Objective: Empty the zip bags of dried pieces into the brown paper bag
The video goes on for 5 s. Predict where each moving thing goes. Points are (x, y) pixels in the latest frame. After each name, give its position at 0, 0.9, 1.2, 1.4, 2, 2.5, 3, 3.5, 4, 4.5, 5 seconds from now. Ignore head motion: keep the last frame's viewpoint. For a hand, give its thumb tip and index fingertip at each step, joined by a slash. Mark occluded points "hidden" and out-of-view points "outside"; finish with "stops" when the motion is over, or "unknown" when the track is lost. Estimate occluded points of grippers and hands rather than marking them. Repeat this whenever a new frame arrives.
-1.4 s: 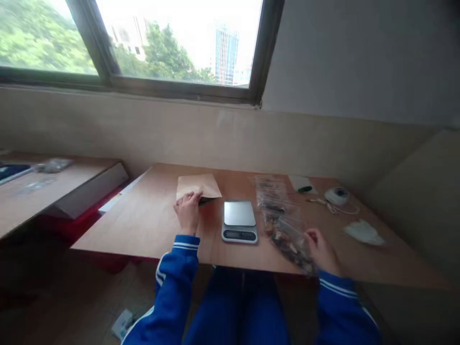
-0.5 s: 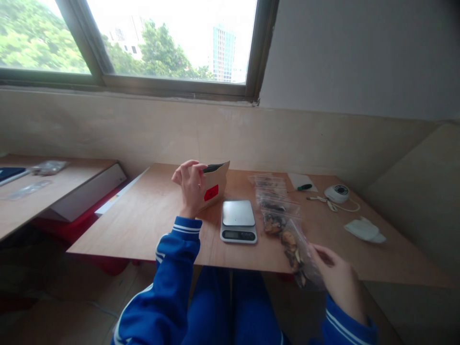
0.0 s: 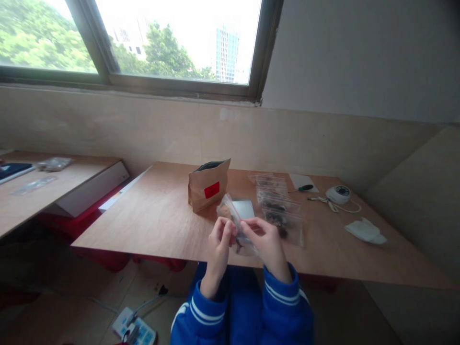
clear zip bag: (236, 222) (240, 236) (226, 230) (217, 228) (216, 230) (215, 231) (214, 230) (212, 222) (209, 220) (208, 220) (207, 216)
clump of dark and tan dried pieces: hidden hidden hidden hidden hidden (215, 226) (218, 224) (228, 182) (210, 165) hidden hidden
left hand: (230, 222)/(234, 231) (225, 236)/(221, 250) (205, 230)/(218, 224) (205, 229)/(218, 220) (204, 226)/(211, 219) (210, 228)/(212, 222) (206, 226)/(212, 221) (206, 222)/(211, 216) (205, 221)/(208, 214) (201, 221)/(206, 215) (199, 220)/(205, 213)
right hand: (240, 223)/(238, 226) (257, 223)/(258, 230) (243, 215)/(243, 220) (230, 217)/(233, 217) (217, 223)/(208, 220) (212, 235)/(208, 224) (216, 236)/(218, 220) (228, 186)/(234, 179) (211, 172)/(206, 163) (209, 174)/(207, 176) (213, 191)/(209, 189)

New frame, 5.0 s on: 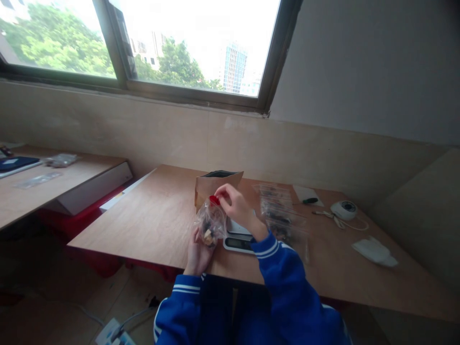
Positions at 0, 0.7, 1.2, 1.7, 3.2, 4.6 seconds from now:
clear zip bag: (211, 222) (219, 230) (221, 226) (223, 231) (218, 227) (218, 226)
bunch of dark dried pieces: hidden (215, 238) (217, 238) (218, 238) (232, 221) (219, 174)
left hand: (201, 226)/(207, 220) (212, 238)/(212, 221) (215, 237)/(218, 228) (213, 241)/(217, 225) (209, 234)/(212, 221) (209, 234)/(213, 221)
right hand: (220, 197)/(215, 195) (217, 246)/(211, 227) (220, 244)/(214, 235) (220, 248)/(213, 236) (225, 222)/(225, 216) (220, 175)/(214, 172)

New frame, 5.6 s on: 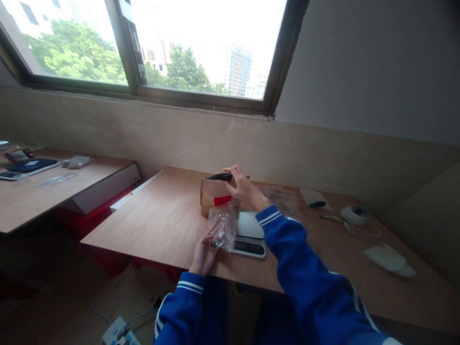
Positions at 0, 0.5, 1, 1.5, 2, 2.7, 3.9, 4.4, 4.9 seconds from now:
clear zip bag: (223, 227) (223, 226) (226, 229) (227, 238) (235, 250) (228, 232) (226, 241) (239, 263) (194, 228)
small dark dried piece: (213, 244) (214, 244) (215, 245) (216, 250) (221, 255) (255, 233) hidden hidden hidden
left hand: (214, 235)/(218, 222) (214, 235)/(217, 220) (215, 237)/(217, 221) (217, 239)/(221, 224) (216, 238)/(221, 226) (213, 238)/(210, 225) (213, 237)/(212, 225) (225, 259)/(227, 244) (176, 240)/(177, 233)
right hand: (227, 182)/(221, 171) (235, 198)/(233, 185) (244, 239)/(238, 233) (236, 245)/(227, 241) (227, 260)/(224, 249) (256, 240)/(257, 236) (241, 233)/(246, 227) (260, 237)/(259, 234) (280, 243)/(274, 237)

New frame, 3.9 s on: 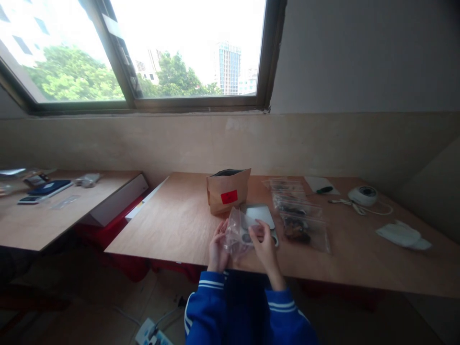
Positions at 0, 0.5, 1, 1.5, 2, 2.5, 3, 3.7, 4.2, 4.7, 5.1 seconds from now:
clear zip bag: (238, 235) (253, 252) (206, 226) (184, 228) (188, 225) stops
clear zip bag: (305, 233) (305, 233) (305, 233) (305, 233) (307, 230) (308, 231) (244, 243) (229, 245) (231, 243) (263, 240) (252, 245)
left hand: (225, 233)/(223, 222) (239, 251)/(239, 238) (191, 239)/(191, 234) (197, 228)/(190, 220) (196, 233)/(195, 217) (245, 251)/(249, 248) (241, 241)/(244, 245) (243, 248)/(240, 265) (241, 246)/(242, 264) (243, 256)/(243, 279) (234, 244)/(246, 235)
right hand: (252, 226)/(256, 220) (270, 227)/(269, 225) (290, 230)/(284, 226) (325, 242)/(317, 237) (314, 217)/(309, 215) (329, 229)/(328, 231) (256, 258)/(250, 260) (245, 254)/(239, 258) (245, 253)/(240, 259) (284, 231)/(279, 230) (274, 233)/(264, 231)

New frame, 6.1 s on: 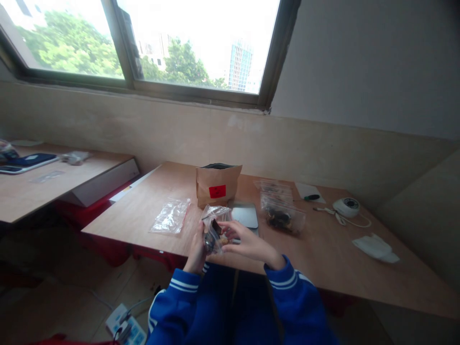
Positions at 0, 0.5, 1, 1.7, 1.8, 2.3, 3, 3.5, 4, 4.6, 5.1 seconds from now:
clear zip bag: (215, 231) (216, 220) (214, 220) (214, 218) (214, 218) (211, 217) (211, 216) (213, 221) (212, 219) stops
brown dried slice: hidden (220, 219) (213, 224) (238, 195) (236, 177) (220, 167) hidden hidden hidden hidden hidden
clump of dark and tan dried pieces: hidden hidden hidden hidden hidden hidden hidden (210, 220) (210, 220) (232, 159) (222, 167)
left hand: (205, 219)/(217, 216) (209, 212)/(216, 210) (204, 212)/(213, 214) (205, 212)/(213, 213) (204, 212)/(212, 214) (202, 213)/(208, 213) (202, 212)/(210, 212) (207, 217)/(213, 213) (202, 212)/(212, 211) (201, 213)/(211, 214) (202, 214)/(210, 214)
right hand: (223, 248)/(216, 223) (214, 233)/(211, 211) (210, 233)/(208, 224) (232, 197)/(230, 189) (230, 180)/(228, 172) (220, 169)/(211, 165) (225, 181)/(217, 185) (209, 234)/(204, 217) (209, 225)/(206, 224) (228, 164)/(229, 163) (220, 171)/(220, 172)

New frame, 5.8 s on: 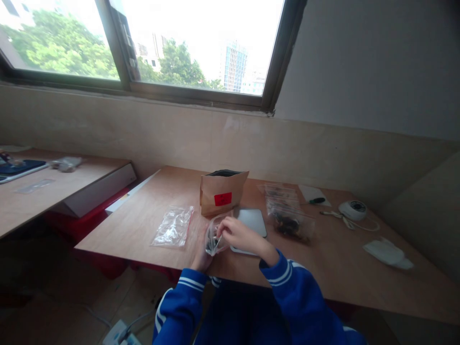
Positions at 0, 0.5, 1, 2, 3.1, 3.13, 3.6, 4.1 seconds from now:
bunch of dark dried pieces: (213, 243) (218, 242) (219, 243) (237, 199) hidden hidden hidden hidden
left hand: (210, 226)/(217, 228) (210, 224)/(223, 226) (210, 223)/(223, 226) (212, 222)/(223, 223) (209, 222)/(219, 226) (209, 222)/(219, 226) (210, 222)/(218, 217) (213, 225)/(207, 215)
right hand: (225, 232)/(220, 238) (215, 256)/(208, 238) (213, 260)/(209, 246) (233, 205)/(234, 196) (228, 173)/(228, 170) (228, 173)/(227, 173) (237, 223)/(240, 219) (239, 246)/(249, 237)

